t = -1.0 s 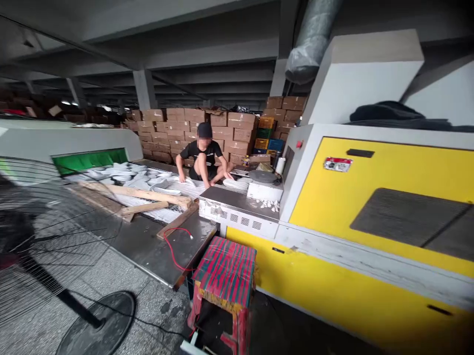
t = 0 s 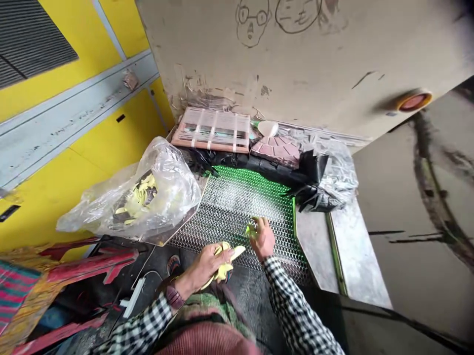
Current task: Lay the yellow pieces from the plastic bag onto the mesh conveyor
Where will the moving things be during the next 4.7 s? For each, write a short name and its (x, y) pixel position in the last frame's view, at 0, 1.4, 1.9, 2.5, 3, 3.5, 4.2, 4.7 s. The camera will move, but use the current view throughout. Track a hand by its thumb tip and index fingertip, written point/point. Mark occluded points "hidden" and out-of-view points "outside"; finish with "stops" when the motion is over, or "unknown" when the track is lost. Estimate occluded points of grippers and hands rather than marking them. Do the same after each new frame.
bunch of yellow pieces: (224, 260) (211, 236) (218, 237) (218, 233) (208, 229) (218, 236) (211, 238) (212, 236)
yellow piece: (252, 232) (250, 176) hidden hidden hidden hidden hidden hidden
yellow piece: hidden (230, 231) (235, 217) (235, 217) (235, 217) hidden hidden hidden
yellow piece: hidden hidden hidden hidden (229, 231) (235, 209) (235, 209) hidden
yellow piece: hidden hidden hidden hidden hidden (196, 219) (205, 194) (205, 194)
yellow piece: hidden hidden hidden hidden hidden hidden (233, 232) (234, 211)
left hand: (234, 250)/(227, 261) (220, 222)/(219, 232) (224, 222)/(225, 231) (225, 220)/(223, 225) (211, 218)/(211, 225) (225, 229)/(224, 234) (220, 227)/(220, 234) (215, 220)/(217, 230)
right hand: (250, 225)/(249, 222) (234, 235)/(232, 236) (231, 236)/(228, 234) (224, 231)/(226, 235) (231, 225)/(234, 229) (234, 225)/(235, 228) (234, 227)/(234, 225) (219, 237)/(220, 240)

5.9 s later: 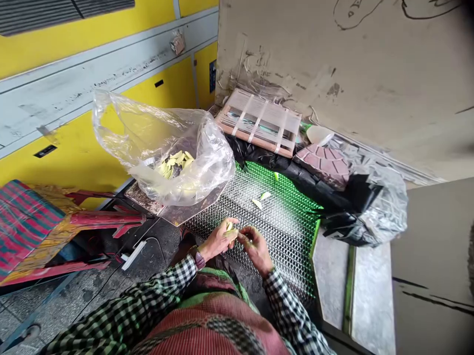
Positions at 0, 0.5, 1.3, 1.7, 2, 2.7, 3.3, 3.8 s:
bunch of yellow pieces: (230, 229) (223, 226) (230, 226) (222, 224) (226, 220) (233, 218) (237, 227) (229, 224)
yellow piece: hidden (251, 226) (262, 195) hidden hidden hidden hidden hidden
yellow piece: hidden hidden (262, 210) (275, 189) (264, 200) (273, 176) hidden hidden
yellow piece: hidden hidden hidden hidden hidden (260, 218) (268, 197) (268, 197)
yellow piece: hidden hidden hidden hidden hidden hidden (246, 227) (258, 226)
left hand: (239, 232)/(239, 224) (233, 225)/(232, 220) (235, 223)/(236, 217) (229, 220)/(228, 217) (233, 214)/(232, 211) (240, 216)/(240, 211) (245, 224)/(243, 226) (234, 220)/(230, 224)
right hand: (239, 233)/(240, 235) (255, 225)/(256, 229) (258, 207)/(257, 206) (269, 186)/(271, 191) (263, 200)/(266, 204) (259, 213)/(260, 218) (250, 221)/(252, 227) (258, 226)/(257, 231)

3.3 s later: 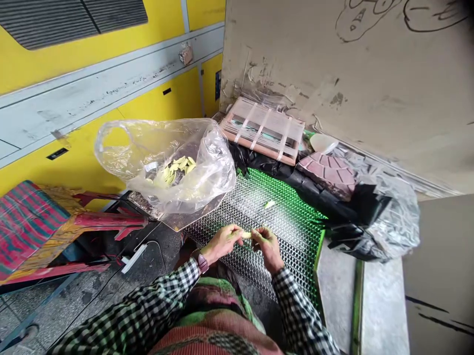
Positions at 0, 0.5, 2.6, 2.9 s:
bunch of yellow pieces: (237, 235) (229, 231) (212, 243) (218, 251)
yellow piece: (247, 235) (259, 234) hidden hidden
left hand: (245, 232)/(244, 234) (234, 227)/(231, 231) (216, 239)/(216, 231) (225, 238)/(220, 232)
right hand: (251, 229)/(253, 235) (259, 234)/(258, 240) (219, 246)/(220, 246) (236, 239)/(238, 242)

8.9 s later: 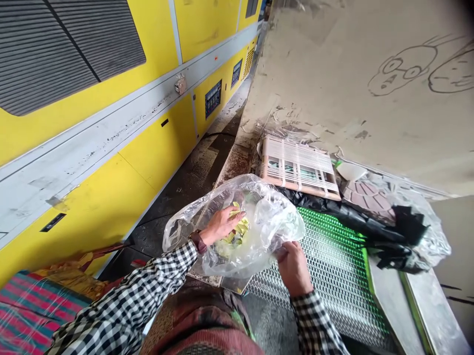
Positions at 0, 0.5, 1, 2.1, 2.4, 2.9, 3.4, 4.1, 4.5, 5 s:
clear plastic bag of yellow pieces: hidden (241, 232) (271, 248) stops
bunch of yellow pieces: (237, 222) (235, 223) (318, 298) (320, 311) (308, 301) (308, 295) (313, 297) (313, 297) (314, 293) (307, 294)
yellow piece: hidden hidden (355, 323) (397, 279) (397, 279) (397, 279) hidden hidden hidden hidden
yellow piece: hidden hidden hidden (414, 337) (388, 313) (435, 300) (435, 300) hidden hidden hidden
yellow piece: hidden hidden hidden hidden hidden hidden (330, 289) (332, 253) (332, 253) hidden
yellow piece: hidden hidden hidden hidden hidden hidden hidden hidden (337, 302) (329, 255)
left hand: (245, 214)/(241, 212) (241, 218)/(237, 222) (333, 300)/(322, 304) (337, 314)/(323, 313) (319, 292)/(310, 294) (321, 288)/(312, 287) (326, 293)/(315, 288) (321, 288)/(316, 290) (326, 288)/(313, 287) (317, 285)/(305, 285)

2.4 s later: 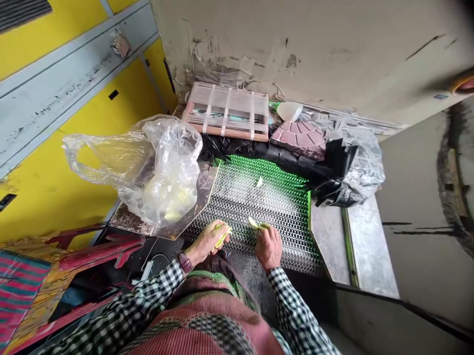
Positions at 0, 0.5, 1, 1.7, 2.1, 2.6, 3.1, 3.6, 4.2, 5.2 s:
bunch of yellow pieces: (221, 236) (225, 232) (230, 233) (232, 234) (235, 231) (223, 231) (229, 227) (228, 230) (229, 229) (225, 223)
yellow piece: (253, 223) (252, 190) (252, 190) hidden hidden hidden hidden hidden hidden hidden
yellow piece: hidden hidden (250, 226) (255, 195) (255, 195) hidden hidden hidden hidden hidden
yellow piece: hidden hidden hidden hidden (243, 232) (258, 199) (254, 192) (254, 192) hidden hidden
yellow piece: hidden hidden hidden hidden hidden hidden hidden (244, 225) (248, 197) (248, 197)
yellow piece: hidden hidden hidden hidden hidden hidden hidden hidden (235, 222) (246, 194)
left hand: (231, 227)/(228, 231) (235, 224)/(233, 226) (240, 228)/(237, 227) (240, 225)/(239, 229) (244, 224)/(237, 227) (230, 221)/(226, 225) (237, 215)/(236, 218) (236, 216)/(237, 217) (234, 214)/(238, 215) (234, 214)/(232, 213)
right hand: (258, 231)/(256, 229) (240, 227)/(241, 230) (256, 224)/(256, 226) (249, 232)/(248, 232) (249, 223)/(248, 227) (255, 200)/(254, 202) (235, 225)/(234, 227) (239, 222)/(243, 226) (234, 219)/(235, 225) (233, 219)/(236, 222)

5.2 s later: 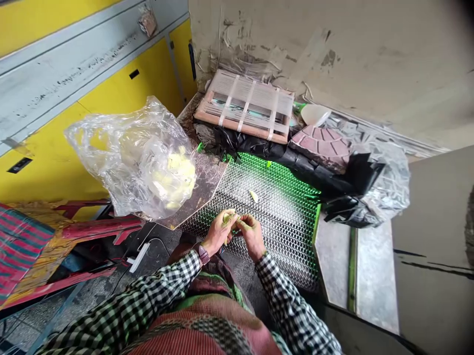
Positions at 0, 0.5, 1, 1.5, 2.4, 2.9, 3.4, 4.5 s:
bunch of yellow pieces: (227, 221) (226, 218) (235, 217) (236, 225) (227, 223) (229, 231) (234, 229) (233, 226)
yellow piece: hidden (240, 217) (264, 213) (262, 201) (262, 201) hidden hidden hidden
yellow piece: hidden hidden hidden hidden (256, 224) (247, 211) (247, 211) hidden
yellow piece: hidden hidden hidden hidden hidden hidden (247, 217) (266, 186)
left hand: (238, 214)/(236, 212) (235, 214)/(233, 215) (242, 219)/(240, 220) (242, 228)/(244, 219) (235, 219)/(237, 219) (236, 219)/(238, 210) (237, 214)/(239, 210) (235, 213)/(239, 207)
right hand: (236, 219)/(238, 222) (241, 213)/(241, 217) (263, 215)/(261, 220) (242, 222)/(242, 225) (256, 222)/(255, 225) (232, 233)/(232, 231) (250, 221)/(250, 224) (233, 228)/(233, 228)

